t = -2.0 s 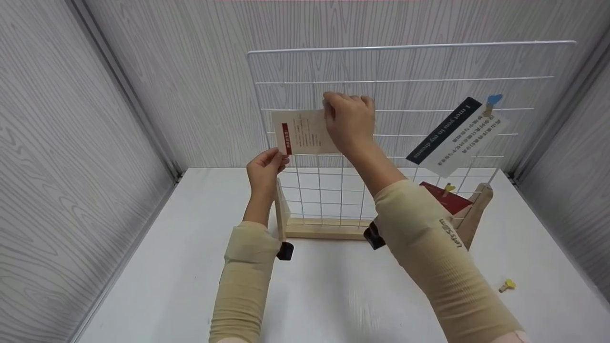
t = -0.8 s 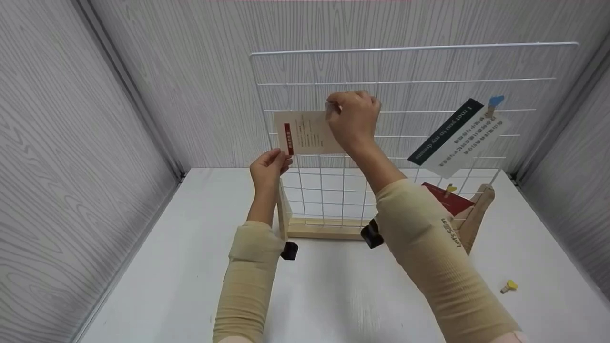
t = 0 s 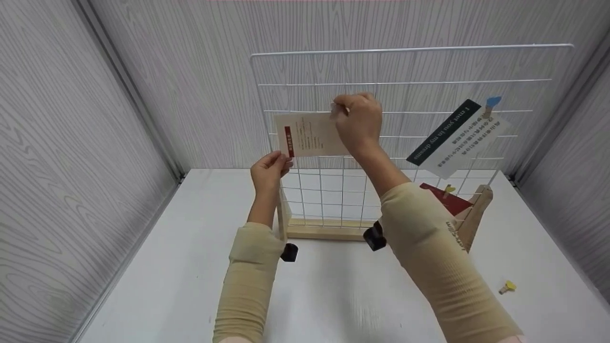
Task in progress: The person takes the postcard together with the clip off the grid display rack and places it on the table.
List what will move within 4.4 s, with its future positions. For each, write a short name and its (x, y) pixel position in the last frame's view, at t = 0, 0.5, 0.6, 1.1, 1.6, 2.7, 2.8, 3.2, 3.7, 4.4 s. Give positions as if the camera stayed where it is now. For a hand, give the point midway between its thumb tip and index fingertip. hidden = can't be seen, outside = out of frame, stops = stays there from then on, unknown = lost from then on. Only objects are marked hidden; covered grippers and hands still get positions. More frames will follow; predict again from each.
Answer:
cream postcard with red stripe: (314, 134) (313, 136) (313, 138) (313, 143) (310, 149) (310, 158) (310, 158) (311, 161) (310, 166) (309, 172)
wooden clip with white top: (335, 109) (335, 107) (335, 106) (340, 106) (345, 105) (360, 109) (360, 110) (363, 120) (365, 129) (366, 145)
left hand: (281, 149) (280, 151) (280, 151) (278, 156) (275, 162) (273, 169) (273, 168) (274, 173) (274, 175) (271, 181)
right hand: (330, 100) (331, 98) (331, 96) (337, 96) (345, 94) (359, 96) (359, 98) (362, 108) (364, 117) (365, 134)

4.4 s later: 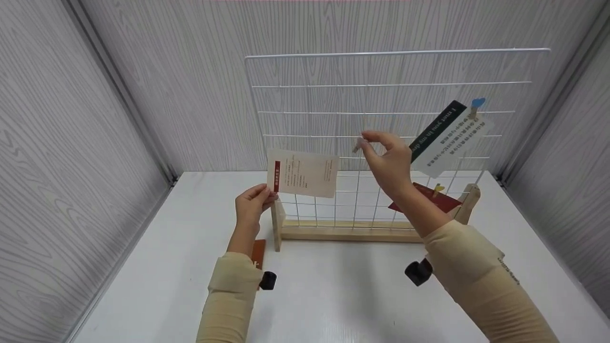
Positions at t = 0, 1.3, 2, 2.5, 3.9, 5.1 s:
cream postcard with red stripe: (302, 173) (300, 194) (298, 203) (296, 211) (296, 244) (288, 263)
wooden clip with white top: (358, 145) (374, 170) (383, 183) (388, 199) (422, 234) (491, 264)
left hand: (265, 183) (263, 202) (261, 209) (259, 214) (261, 228) (259, 232)
right hand: (357, 135) (372, 161) (382, 174) (387, 189) (418, 225) (492, 252)

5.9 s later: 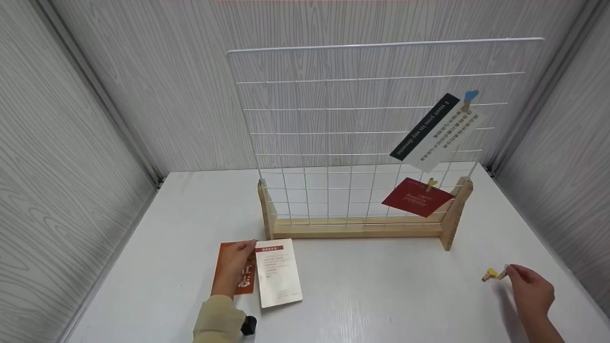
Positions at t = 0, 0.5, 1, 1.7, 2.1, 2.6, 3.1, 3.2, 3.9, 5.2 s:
cream postcard with red stripe: (278, 272) (278, 275) (278, 276) (277, 275) (277, 275) (278, 276) (282, 287) stops
wooden clip with white top: (503, 272) (506, 281) (507, 285) stops
left hand: (253, 236) (253, 239) (254, 241) (253, 243) (253, 243) (250, 243) (249, 243) (250, 243) (248, 241) (236, 207)
right hand: (504, 262) (508, 270) (509, 275) (508, 273) (508, 274) (508, 275) (509, 275) (509, 275) (512, 273) (542, 240)

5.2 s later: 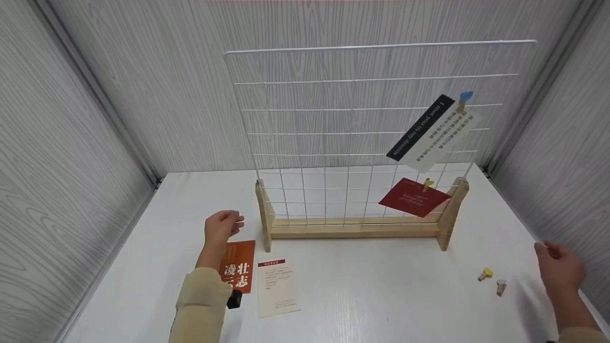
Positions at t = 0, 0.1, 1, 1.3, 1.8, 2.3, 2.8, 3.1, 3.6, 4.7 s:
left hand: (234, 207) (235, 204) (250, 190) (261, 188) (277, 183) (289, 178) (297, 174) (305, 172) (316, 170) (339, 169)
right hand: (537, 239) (539, 236) (547, 207) (548, 201) (548, 191) (545, 178) (543, 163) (540, 154) (530, 147) (507, 123)

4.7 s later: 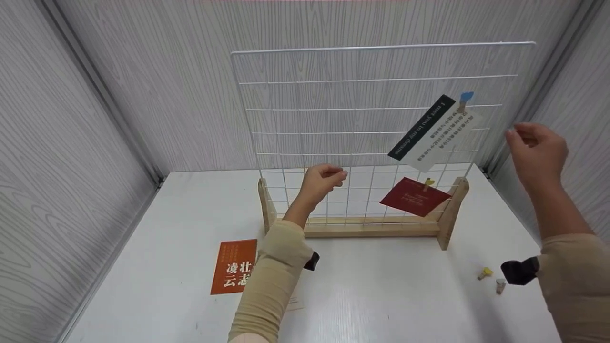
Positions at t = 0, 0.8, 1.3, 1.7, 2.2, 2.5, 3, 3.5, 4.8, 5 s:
left hand: (340, 168) (360, 167) (371, 161) (376, 158) (380, 156) (382, 156) (386, 156) (389, 153) stops
right hand: (507, 123) (490, 112) (482, 101) (474, 96) (474, 91) (473, 91) (470, 88) (468, 85) (457, 90) (458, 90)

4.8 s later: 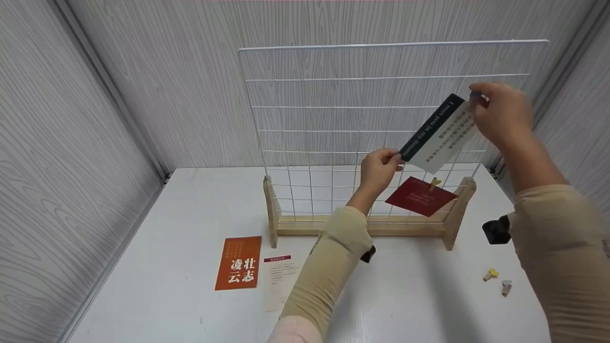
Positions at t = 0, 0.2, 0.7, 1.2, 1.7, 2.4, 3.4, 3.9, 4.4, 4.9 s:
white postcard with dark band: (443, 133) (443, 133) (444, 134) (443, 134) (442, 133) (442, 133) (439, 140) (433, 143) (428, 147) (417, 153)
wooden clip with blue heart: (474, 99) (473, 99) (474, 99) (474, 100) (473, 101) (473, 100) (478, 100) (487, 97) (490, 97) (495, 104)
left hand: (397, 151) (397, 151) (398, 151) (396, 150) (395, 148) (396, 149) (389, 151) (384, 154) (379, 157) (372, 163)
right hand: (467, 89) (468, 89) (468, 89) (470, 90) (472, 90) (472, 91) (479, 87) (487, 83) (492, 85) (495, 90)

